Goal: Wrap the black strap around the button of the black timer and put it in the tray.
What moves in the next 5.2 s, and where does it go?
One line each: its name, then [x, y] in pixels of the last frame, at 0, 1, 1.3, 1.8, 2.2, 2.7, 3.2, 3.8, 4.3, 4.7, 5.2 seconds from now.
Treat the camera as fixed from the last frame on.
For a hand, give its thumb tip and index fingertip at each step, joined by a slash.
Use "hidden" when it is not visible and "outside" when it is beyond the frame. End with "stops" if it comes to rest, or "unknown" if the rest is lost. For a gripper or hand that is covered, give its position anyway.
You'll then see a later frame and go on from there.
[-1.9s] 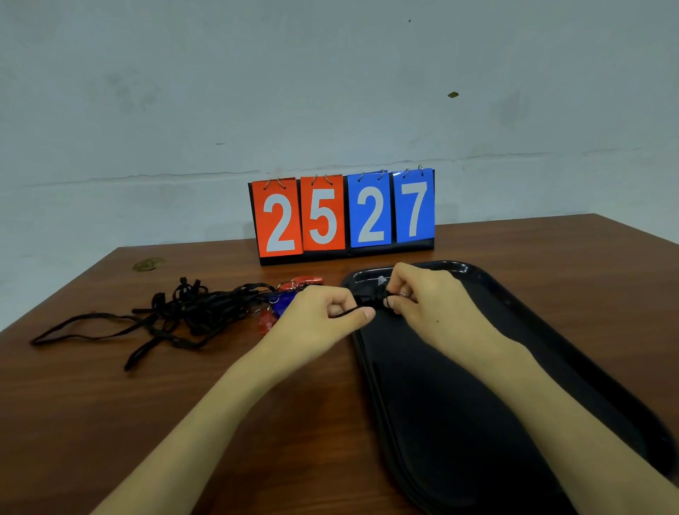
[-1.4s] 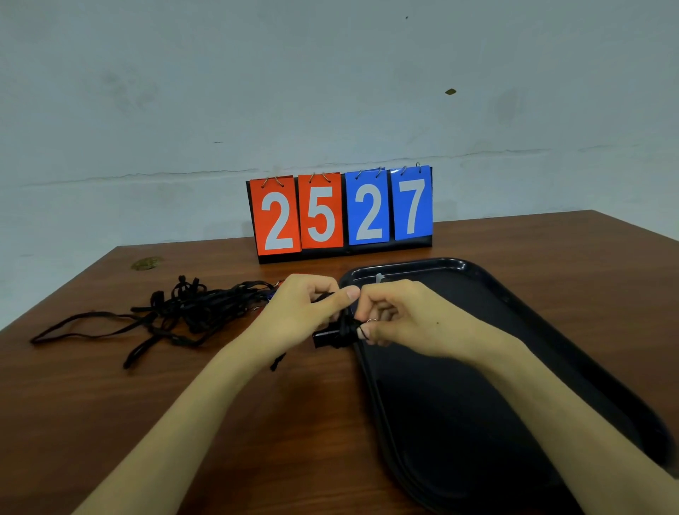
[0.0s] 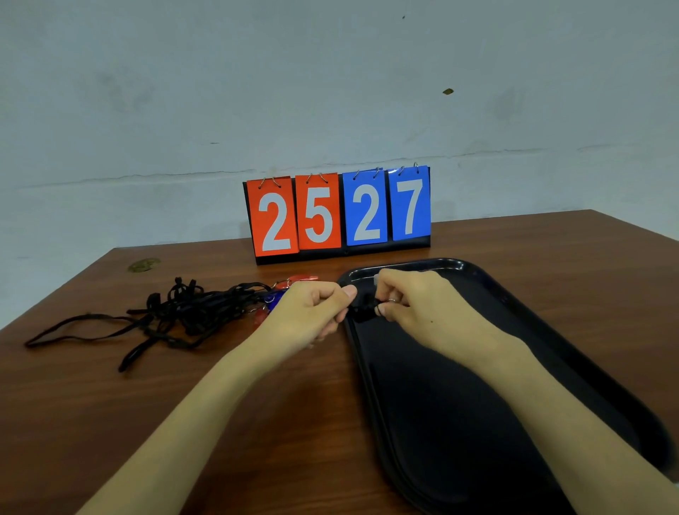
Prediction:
black whistle-shaped timer with strap: [362, 306] [345, 269] [360, 255] [351, 265] [355, 270] [355, 272] [351, 284] [354, 281] [360, 280] [413, 261] [433, 279]
left hand: [355, 285]/[342, 320] [329, 265]/[339, 273] [356, 280]/[355, 261] [340, 269]/[326, 244] [351, 281]/[355, 270] [344, 279]/[350, 263] [337, 291]/[338, 288] [346, 277]/[350, 284] [352, 286]/[345, 258] [323, 273]/[314, 253] [252, 277]/[260, 274]
right hand: [375, 304]/[380, 303] [362, 291]/[362, 286] [372, 277]/[370, 270] [358, 290]/[353, 284] [364, 292]/[362, 290] [361, 293]/[358, 291] [354, 311]/[356, 308] [356, 304]/[354, 302] [370, 289]/[373, 295] [418, 271]/[420, 279] [443, 283]/[453, 302]

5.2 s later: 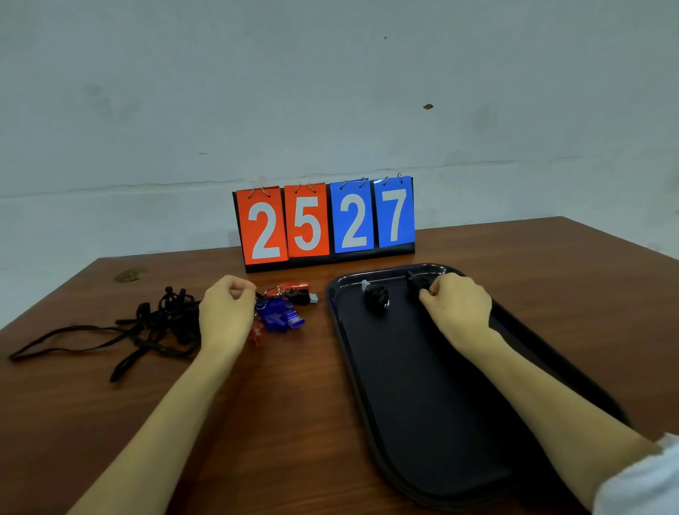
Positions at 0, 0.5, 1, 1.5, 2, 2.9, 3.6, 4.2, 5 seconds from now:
black grey-tipped whistle-shaped timer with strap: [301, 297] [301, 297] [296, 288] [366, 270] [385, 258] [340, 243] [370, 232] [353, 302] [350, 269]
left hand: [244, 285]/[252, 281] [273, 299]/[279, 280] [283, 293]/[277, 267] [334, 296]/[338, 278] [275, 276]/[266, 292] [292, 272]/[299, 270] [344, 277]/[359, 291] [336, 282]/[345, 282] [354, 294]/[362, 299]
right hand: [428, 288]/[437, 305] [351, 282]/[352, 274] [292, 292]/[286, 275] [343, 271]/[338, 268] [383, 258]/[391, 257] [341, 257]/[336, 257] [367, 248]/[348, 251] [366, 299]/[356, 297] [370, 274]/[363, 269]

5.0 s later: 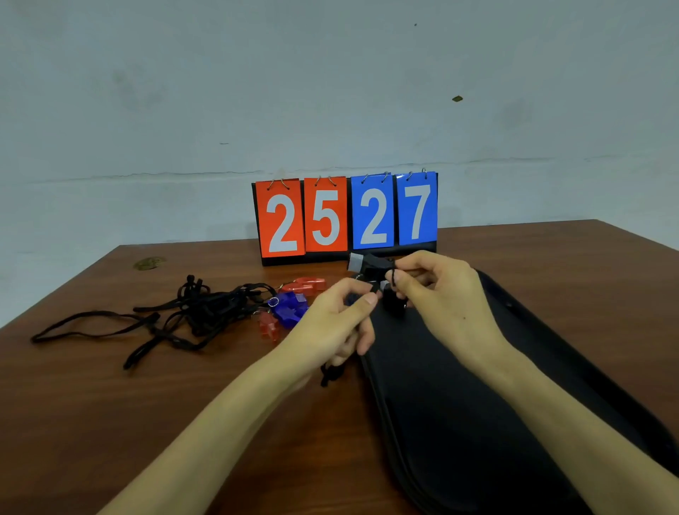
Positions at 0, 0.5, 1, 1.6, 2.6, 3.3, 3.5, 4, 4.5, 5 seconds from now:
black grey-tipped whistle-shaped timer with strap: [370, 267] [374, 299] [349, 313] [374, 265] [349, 314] [384, 269] [379, 284] [352, 328] [361, 286] [380, 283]
left hand: [374, 293]/[382, 298] [382, 315]/[377, 324] [361, 277]/[352, 308] [366, 285]/[371, 310] [358, 283]/[355, 317] [375, 293]/[377, 315] [377, 296]/[375, 320] [359, 276]/[350, 307] [351, 273]/[357, 311] [373, 295]/[369, 325]
right hand: [392, 272]/[385, 267] [385, 298]/[385, 291] [371, 314]/[362, 313] [393, 272]/[385, 271] [370, 314]/[362, 314] [404, 272]/[399, 270] [396, 283]/[395, 280] [374, 321]/[367, 324] [378, 293]/[372, 294] [397, 284]/[395, 284]

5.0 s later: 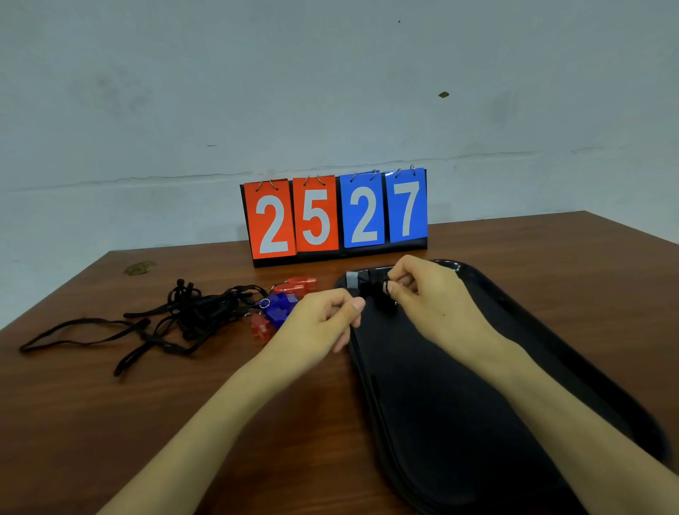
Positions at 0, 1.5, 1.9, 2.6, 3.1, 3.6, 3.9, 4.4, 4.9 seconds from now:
black grey-tipped whistle-shaped timer with strap: [368, 281] [362, 263] [356, 271] [357, 279] [360, 284] [362, 286] stops
left hand: [361, 294]/[359, 323] [343, 281]/[347, 261] [341, 275]/[341, 258] [342, 283]/[347, 270] [345, 297]/[344, 280] [348, 287]/[356, 281] [347, 285]/[358, 286] [346, 286]/[356, 288] [354, 289]/[354, 294]
right hand: [386, 281]/[384, 282] [369, 284]/[357, 286] [362, 292]/[349, 296] [359, 300]/[352, 305] [361, 305]/[355, 310] [359, 307]/[352, 315] [357, 310]/[352, 316] [360, 308]/[356, 314] [358, 309]/[358, 315]

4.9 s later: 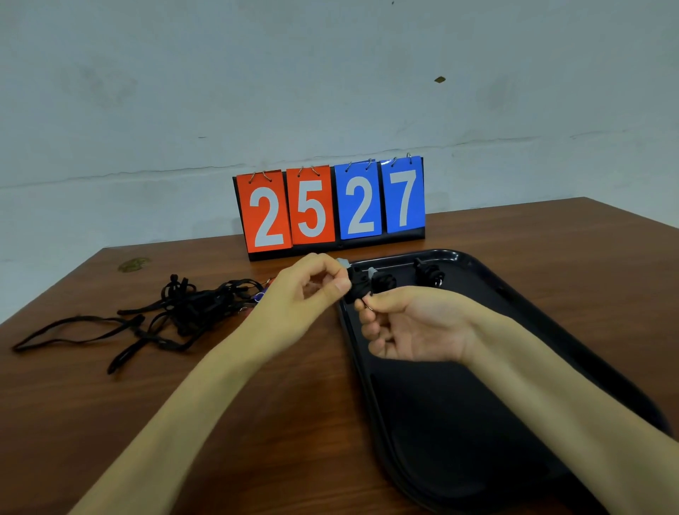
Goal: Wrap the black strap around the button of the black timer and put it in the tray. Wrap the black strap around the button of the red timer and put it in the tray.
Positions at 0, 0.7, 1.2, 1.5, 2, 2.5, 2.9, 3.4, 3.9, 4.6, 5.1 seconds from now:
black whistle-shaped timer with strap: [429, 274] [429, 274] [429, 274] [429, 274] [429, 274] [429, 274] [429, 274] [408, 283] stops
black grey-tipped whistle-shaped timer with strap: [355, 282] [355, 276] [355, 271] [353, 278] [355, 277] [436, 249] [413, 253] [451, 264] [447, 267] [439, 271] [439, 271]
red whistle-shaped timer with black strap: [254, 320] [254, 320] [254, 320] [254, 320] [254, 320] [254, 320] [254, 320] [254, 320] [254, 320] [296, 293] [331, 271]
black grey-tipped whistle-shaped timer with strap: [383, 281] [383, 281] [383, 281] [383, 281] [383, 284] [382, 286] [377, 286] [370, 286] [363, 286] stops
left hand: [349, 280]/[349, 285] [342, 288]/[341, 273] [325, 274]/[333, 258] [366, 297]/[363, 248] [361, 292]/[351, 240] [387, 294]/[391, 258] [379, 286]/[380, 263] [405, 298]/[410, 264] [345, 276]/[349, 257] [284, 277]/[284, 277] [330, 282]/[324, 265]
right hand: [354, 301]/[354, 307] [361, 300]/[354, 307] [362, 290]/[357, 295] [356, 293]/[358, 302] [365, 284]/[360, 302] [442, 258]/[442, 267] [419, 260]/[419, 269] [456, 266]/[462, 280] [425, 246]/[441, 264] [325, 304]/[320, 282] [330, 269]/[324, 262]

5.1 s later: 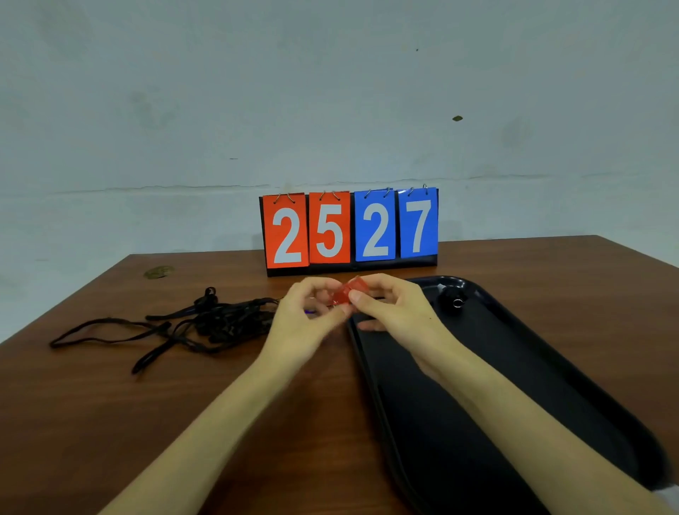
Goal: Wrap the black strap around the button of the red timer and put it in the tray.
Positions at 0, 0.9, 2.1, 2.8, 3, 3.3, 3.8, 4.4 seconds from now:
red whistle-shaped timer with black strap: [349, 292] [427, 258] [435, 246] [383, 260] [390, 259] [391, 289] [403, 270] [354, 320]
left hand: [347, 302]/[344, 286] [273, 286]/[282, 290] [265, 305]/[265, 288] [361, 307]/[367, 321] [363, 311]/[367, 326] [359, 302]/[375, 309] [356, 316]/[370, 333] [343, 303]/[348, 301]
right hand: [349, 290]/[343, 283] [433, 234]/[416, 253] [437, 236]/[426, 245] [382, 264]/[369, 263] [386, 262]/[375, 265] [365, 303]/[359, 285] [381, 278]/[375, 278] [366, 321]/[365, 329]

